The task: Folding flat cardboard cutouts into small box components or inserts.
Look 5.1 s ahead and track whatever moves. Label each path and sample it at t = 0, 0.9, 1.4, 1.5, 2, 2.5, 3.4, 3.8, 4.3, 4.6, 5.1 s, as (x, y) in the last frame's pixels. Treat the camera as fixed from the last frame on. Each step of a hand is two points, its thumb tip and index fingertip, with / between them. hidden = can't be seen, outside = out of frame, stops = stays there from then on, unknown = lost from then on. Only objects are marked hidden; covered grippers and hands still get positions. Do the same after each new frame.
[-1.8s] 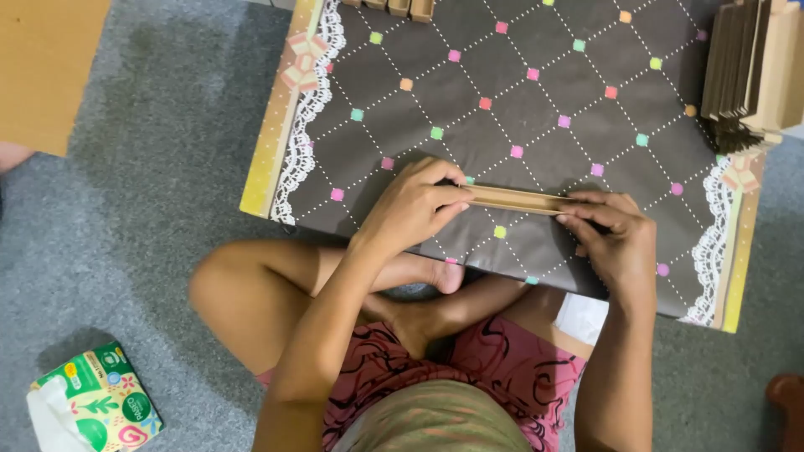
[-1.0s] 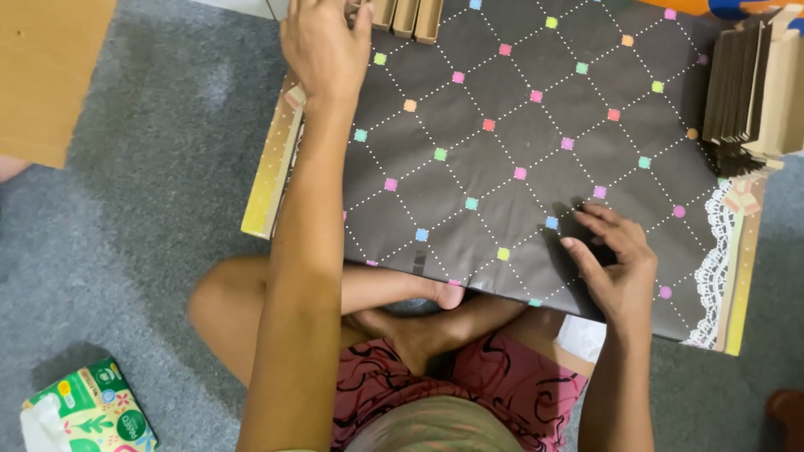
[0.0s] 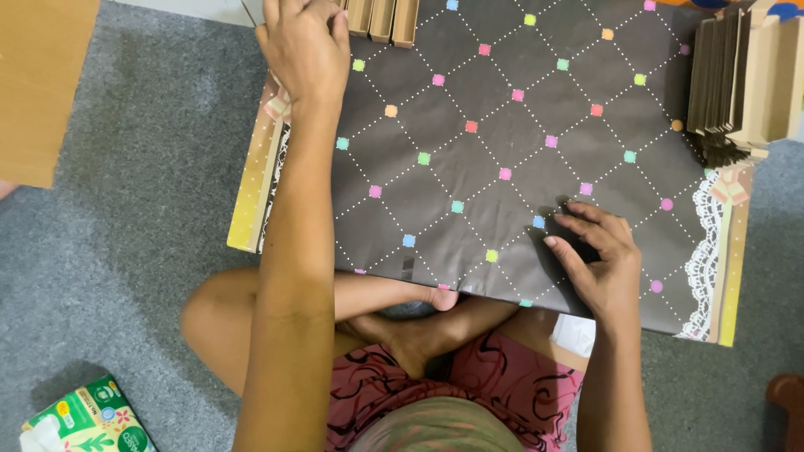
brown cardboard cutout with end tabs: (774, 75) (774, 75) (666, 80) (666, 84) (591, 148) (488, 241) (495, 246) (496, 243) stops
left hand: (337, 16)/(338, 17) (558, 182)/(568, 163) (620, 124)/(625, 117) (616, 112)/(630, 113) (529, 150)/(523, 144) (450, 266)/(454, 260) (457, 280)/(422, 238) (453, 265)/(441, 241) (432, 255)/(427, 246) (498, 290)/(499, 258) (495, 297)/(483, 248)
right hand: (549, 239)/(558, 219) (754, 137)/(753, 126) (656, 138)/(644, 137) (672, 127)/(658, 134) (673, 186)/(656, 186) (514, 270)/(513, 263) (526, 280)/(532, 273) (523, 266)/(534, 262) (524, 260)/(536, 251) (522, 258)/(510, 253) (523, 290)/(531, 256)

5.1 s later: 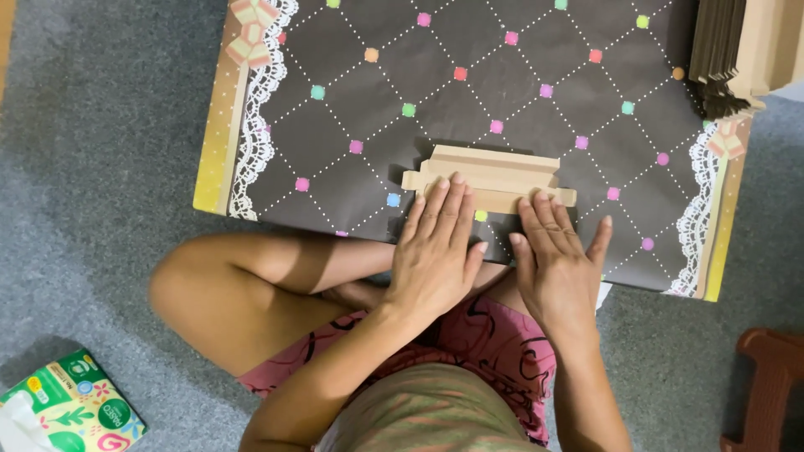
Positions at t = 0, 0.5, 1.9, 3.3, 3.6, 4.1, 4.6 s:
left hand: (484, 242)/(473, 190) (487, 245)/(477, 192) (474, 188)/(483, 176) (479, 220)/(484, 180) (482, 219)/(489, 180) (477, 218)/(484, 200) (477, 219)/(476, 202)
right hand: (514, 235)/(523, 199) (522, 230)/(528, 196) (512, 200)/(514, 180) (506, 206)/(513, 166) (518, 209)/(536, 171) (518, 211)/(524, 193) (517, 214)/(525, 188)

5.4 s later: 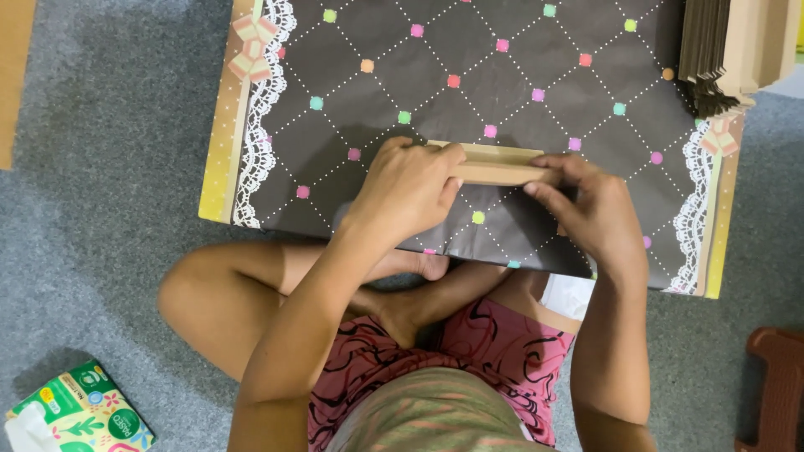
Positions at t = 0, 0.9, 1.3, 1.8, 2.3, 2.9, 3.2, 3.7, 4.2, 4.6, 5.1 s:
brown cardboard cutout with end tabs: (490, 166) (493, 173) (486, 167) (485, 169) (485, 169) (485, 170) (496, 173) (484, 175) (497, 164) (495, 158) (482, 151)
left hand: (454, 184)/(448, 177) (452, 177)/(459, 156) (476, 219)/(477, 180) (480, 226)/(488, 185) (480, 229)/(483, 182) (467, 201)/(472, 180) (463, 192)/(477, 160) (451, 200)/(455, 194) (457, 162)/(463, 144) (454, 163)/(475, 113) (489, 225)/(486, 170)
right hand: (521, 196)/(528, 166) (521, 198)/(541, 158) (491, 211)/(483, 181) (501, 212)/(516, 179) (501, 209)/(515, 172) (532, 208)/(544, 175) (514, 213)/(527, 162) (524, 208)/(533, 203) (536, 178)/(553, 145) (525, 185)/(558, 138) (497, 197)/(494, 168)

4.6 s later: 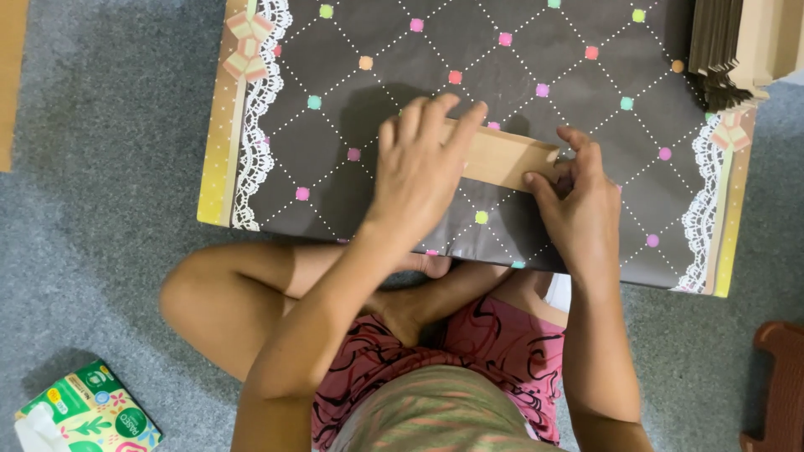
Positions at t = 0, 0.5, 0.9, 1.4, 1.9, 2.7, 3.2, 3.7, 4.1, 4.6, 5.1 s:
brown cardboard cutout with end tabs: (498, 156) (484, 149) (485, 151) (485, 151) (490, 166) (489, 172) (484, 169) (485, 175) (484, 168) (487, 165) (491, 164)
left hand: (455, 162)/(477, 110) (491, 224)/(489, 168) (482, 218)/(479, 169) (475, 201)/(479, 168) (438, 179)/(452, 144) (444, 214)/(441, 203) (478, 209)/(463, 159) (476, 227)/(461, 162) (452, 199)/(447, 191) (473, 204)/(475, 199) (479, 229)/(482, 192)
right hand: (528, 183)/(562, 134) (499, 195)/(496, 166) (504, 197)/(514, 163) (527, 182)/(554, 130) (533, 187)/(543, 186) (524, 171)/(532, 154) (487, 189)/(503, 142) (483, 233)/(495, 186) (500, 208)/(504, 200) (501, 204)/(505, 189) (493, 221)/(491, 183)

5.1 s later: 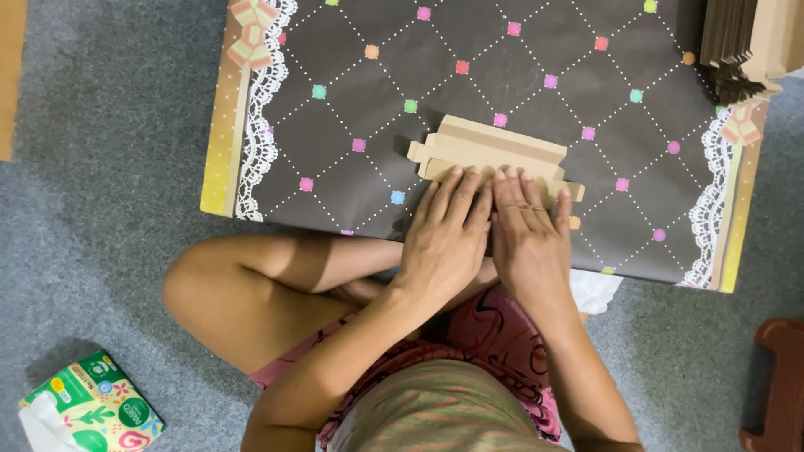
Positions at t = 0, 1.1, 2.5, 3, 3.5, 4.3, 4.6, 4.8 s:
brown cardboard cutout with end tabs: (498, 156) (499, 174) stops
left hand: (484, 222)/(489, 185) (470, 182)/(482, 161) (491, 217)/(485, 166) (492, 218)/(485, 166) (489, 218)/(485, 165) (482, 210)/(485, 166) (481, 198)/(485, 180) (477, 186)/(475, 188)
right hand: (499, 214)/(498, 175) (519, 186)/(524, 160) (504, 200)/(508, 160) (508, 200)/(514, 161) (502, 200)/(508, 163) (496, 202)/(494, 169) (513, 201)/(513, 188) (513, 192)/(514, 186)

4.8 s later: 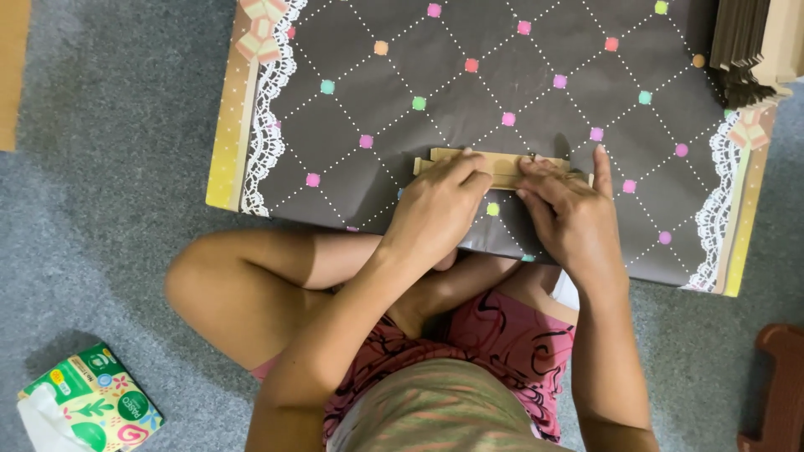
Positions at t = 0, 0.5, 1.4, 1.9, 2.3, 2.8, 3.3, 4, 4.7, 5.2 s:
left hand: (484, 184)/(481, 186) (467, 178)/(476, 185) (467, 184)/(478, 189) (475, 171)/(478, 167) (477, 161)/(475, 173) (469, 169)/(475, 177) (476, 183)/(468, 187) (456, 182)/(446, 179) (460, 193)/(449, 180) (468, 180)/(453, 180)
right hand: (519, 191)/(520, 185) (517, 182)/(519, 180) (518, 176)/(521, 164) (520, 173)/(518, 171) (520, 179)/(518, 175) (517, 195)/(517, 185) (517, 192)/(516, 183) (520, 191)/(521, 182) (543, 182)/(545, 168) (508, 177)/(507, 168)

